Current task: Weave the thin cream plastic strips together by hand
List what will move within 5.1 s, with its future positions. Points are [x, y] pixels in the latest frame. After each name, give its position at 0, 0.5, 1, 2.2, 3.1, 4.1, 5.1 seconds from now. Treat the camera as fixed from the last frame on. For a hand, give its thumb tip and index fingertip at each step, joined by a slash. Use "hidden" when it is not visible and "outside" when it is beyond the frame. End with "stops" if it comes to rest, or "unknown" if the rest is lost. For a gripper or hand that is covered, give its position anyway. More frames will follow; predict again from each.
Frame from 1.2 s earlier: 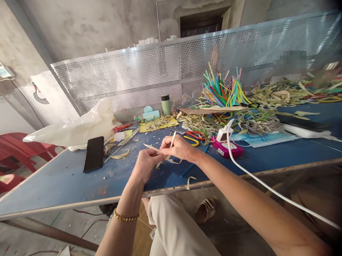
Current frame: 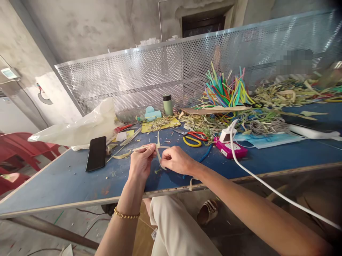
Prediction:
thin cream plastic strips bunch: [157, 147] [159, 148] [160, 147] [164, 155] [161, 146] [159, 150] [157, 146]
left hand: [158, 145]/[156, 146] [159, 145]/[157, 148] [163, 148]/[160, 149] [171, 157]/[167, 157] [162, 146]/[163, 153] [162, 147]/[160, 154] [159, 147]/[159, 149]
right hand: [165, 163]/[167, 167] [162, 141]/[169, 151] [158, 145]/[163, 148] [149, 145]/[151, 146] [159, 142]/[163, 145] [160, 151]/[165, 153] [158, 147]/[160, 148]

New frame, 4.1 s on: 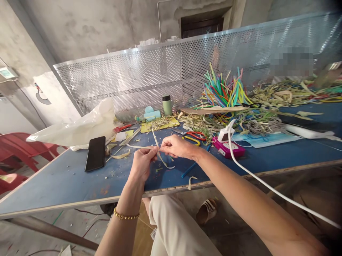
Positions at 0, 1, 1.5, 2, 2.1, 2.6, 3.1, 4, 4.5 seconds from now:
right hand: [159, 151]/[164, 152] [158, 146]/[159, 148] [158, 145]/[161, 148] [158, 144]/[161, 145] [158, 143]/[160, 145] [156, 142]/[159, 143] [157, 139]/[159, 141] [157, 144]/[159, 146] [155, 142]/[159, 144]

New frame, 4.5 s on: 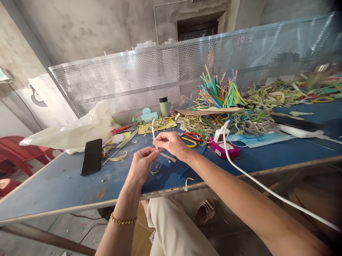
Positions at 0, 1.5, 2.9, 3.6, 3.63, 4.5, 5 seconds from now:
thin cream plastic strips bunch: [158, 149] [153, 148] [150, 148] [150, 148] [151, 148] [154, 147] [155, 146]
left hand: [161, 150]/[159, 156] [156, 149]/[156, 152] [152, 148]/[152, 149] [153, 149]/[152, 151] [153, 149]/[153, 151] [157, 148]/[158, 149] [154, 145]/[158, 147]
right hand: [151, 144]/[155, 146] [150, 148]/[158, 149] [154, 153]/[157, 157] [153, 141]/[158, 150] [154, 139]/[157, 148] [152, 142]/[156, 144] [153, 140]/[157, 142]

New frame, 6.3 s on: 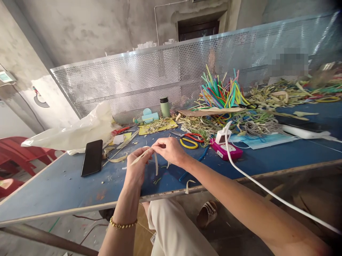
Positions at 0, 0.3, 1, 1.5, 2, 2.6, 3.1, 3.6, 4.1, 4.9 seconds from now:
thin cream plastic strips bunch: [152, 149] [151, 149] [149, 150] [151, 150] [156, 155] [156, 152] [153, 149] [150, 150] [151, 151] [157, 154]
left hand: [154, 149]/[154, 150] [154, 149]/[154, 152] [154, 149]/[152, 152] [156, 152]/[154, 155] [163, 157]/[159, 163] [159, 155]/[159, 157] [156, 153]/[155, 154] [154, 152]/[152, 152] [153, 153]/[152, 155] [160, 156]/[159, 158]
right hand: [154, 147]/[153, 151] [156, 142]/[156, 149] [151, 150]/[155, 153] [154, 140]/[156, 147] [152, 154]/[153, 155] [153, 147]/[160, 149] [152, 142]/[156, 146] [154, 149]/[156, 151] [154, 149]/[156, 150] [153, 151]/[154, 152]

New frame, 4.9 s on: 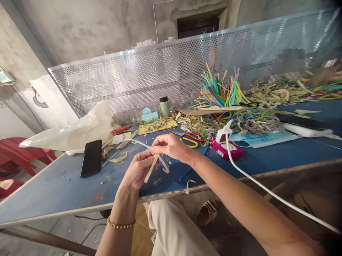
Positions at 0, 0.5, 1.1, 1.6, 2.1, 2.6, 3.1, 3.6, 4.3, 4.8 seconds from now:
thin cream plastic strips bunch: [157, 154] [156, 154] [149, 148] [148, 149] [147, 147] [153, 149] [156, 151] stops
left hand: [159, 156]/[159, 158] [159, 157]/[158, 157] [150, 147]/[148, 148] [150, 146]/[149, 149] [150, 149]/[150, 150] [154, 148]/[154, 152] [159, 152]/[159, 159] [160, 154]/[160, 159] stops
right hand: [152, 151]/[153, 152] [152, 148]/[153, 150] [150, 150]/[154, 155] [146, 151]/[153, 156] [155, 137]/[153, 142] [156, 146]/[157, 148] [154, 145]/[152, 153] [154, 148]/[156, 149] [153, 144]/[154, 145] [153, 140]/[154, 142]

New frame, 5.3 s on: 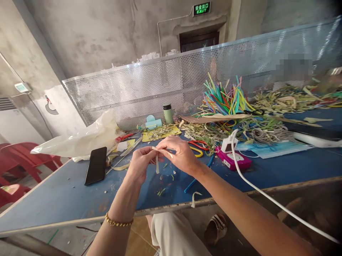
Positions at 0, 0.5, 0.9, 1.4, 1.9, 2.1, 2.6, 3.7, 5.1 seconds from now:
thin cream plastic strips bunch: [157, 151] [158, 149] [157, 146] [158, 150] [160, 149] [161, 147] [159, 149] [163, 150] [159, 146]
left hand: [161, 151]/[161, 154] [161, 146]/[161, 151] [160, 143]/[159, 147] [159, 142]/[158, 145] [162, 145]/[161, 147] [161, 142]/[161, 144] [157, 142]/[155, 143] [163, 146]/[165, 151] [159, 145]/[158, 150]
right hand: [159, 149]/[158, 152] [160, 148]/[159, 150] [170, 143]/[161, 145] [161, 148]/[159, 151] [164, 147]/[161, 149] [164, 145]/[161, 146] [163, 147]/[157, 148] [165, 143]/[166, 148] [161, 151]/[160, 156]

